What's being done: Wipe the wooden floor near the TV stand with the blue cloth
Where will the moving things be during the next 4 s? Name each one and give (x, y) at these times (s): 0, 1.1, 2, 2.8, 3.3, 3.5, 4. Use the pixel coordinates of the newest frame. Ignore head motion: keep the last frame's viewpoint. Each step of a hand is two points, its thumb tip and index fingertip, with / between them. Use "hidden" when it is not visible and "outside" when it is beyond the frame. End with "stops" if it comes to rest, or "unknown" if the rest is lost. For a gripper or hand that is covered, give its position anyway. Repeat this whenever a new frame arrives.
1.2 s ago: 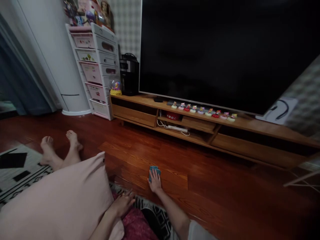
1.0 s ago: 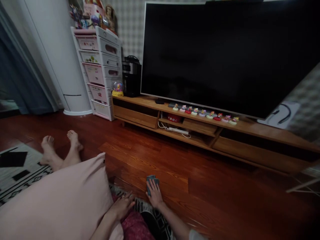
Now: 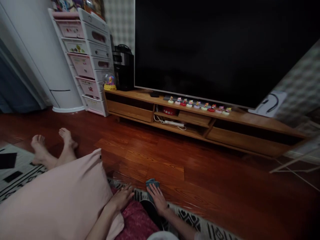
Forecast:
blue cloth: (153, 186) (154, 167) (156, 167) (151, 169) (164, 172) (161, 169) (153, 174)
right hand: (151, 199)/(146, 188) (149, 174)/(149, 166) (149, 173)/(151, 165) (145, 177)/(146, 168) (158, 178)/(158, 169) (155, 174)/(156, 166) (148, 181)/(147, 172)

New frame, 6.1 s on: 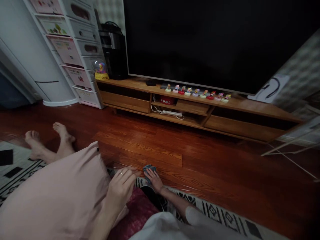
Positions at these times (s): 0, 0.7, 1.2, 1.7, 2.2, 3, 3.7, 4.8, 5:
blue cloth: (150, 171) (149, 172) (148, 167) (165, 159) (158, 169) (158, 166) (157, 170) (149, 158) (151, 170)
right hand: (146, 181)/(143, 171) (146, 181)/(143, 172) (145, 175)/(141, 166) (160, 164)/(159, 157) (154, 175)/(151, 167) (155, 173)/(152, 165) (152, 177)/(152, 168) (145, 165)/(144, 158) (147, 179)/(145, 170)

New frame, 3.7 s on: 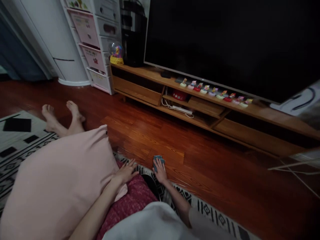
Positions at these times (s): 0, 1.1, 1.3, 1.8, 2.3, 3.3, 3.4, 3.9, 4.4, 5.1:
blue cloth: (158, 163) (153, 150) (152, 162) (155, 150) (156, 160) (158, 150) (156, 153) (177, 159) (154, 163) (158, 164)
right hand: (153, 168)/(153, 160) (147, 156)/(147, 149) (148, 169)/(147, 160) (149, 154)/(150, 148) (151, 165)/(150, 157) (151, 154)/(153, 147) (150, 158)/(151, 151) (170, 161)/(172, 155) (152, 170)/(150, 162) (155, 169)/(153, 162)

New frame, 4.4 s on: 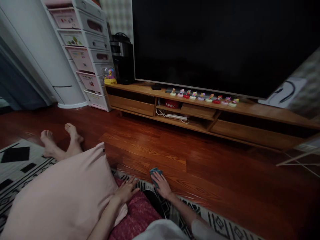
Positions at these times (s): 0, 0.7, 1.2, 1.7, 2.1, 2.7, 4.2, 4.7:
blue cloth: (156, 175) (160, 176) (165, 174) (170, 159) (158, 178) (159, 175) (150, 175) (154, 174)
right hand: (154, 184)/(151, 175) (157, 182)/(155, 174) (160, 180)/(160, 172) (165, 163)/(165, 157) (155, 186)/(152, 176) (156, 181)/(154, 172) (149, 183)/(145, 175) (152, 181)/(149, 172)

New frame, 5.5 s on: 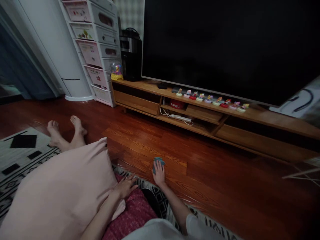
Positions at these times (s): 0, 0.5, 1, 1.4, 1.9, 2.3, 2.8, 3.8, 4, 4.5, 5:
blue cloth: (158, 165) (185, 174) (151, 167) (177, 172) (147, 171) (178, 163) (164, 171) (175, 163) (160, 173) (164, 158) (162, 172)
right hand: (154, 170)/(155, 162) (180, 178)/(180, 170) (149, 173)/(148, 164) (173, 177)/(172, 169) (145, 181)/(144, 171) (172, 167)/(173, 160) (159, 176)/(159, 168) (169, 166)/(171, 160) (156, 179)/(155, 170) (159, 162)/(159, 155) (159, 180)/(156, 171)

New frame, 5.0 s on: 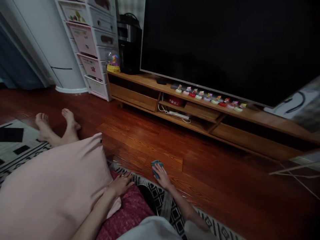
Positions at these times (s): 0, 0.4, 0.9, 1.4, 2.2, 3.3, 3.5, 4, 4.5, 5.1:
blue cloth: (158, 168) (155, 159) (179, 164) (147, 155) (146, 158) (149, 154) (157, 161) (139, 146) (150, 161) (139, 156)
right hand: (155, 176)/(152, 167) (150, 165)/(150, 157) (173, 167)/(174, 161) (142, 164)/(144, 152) (169, 170)/(167, 162) stops

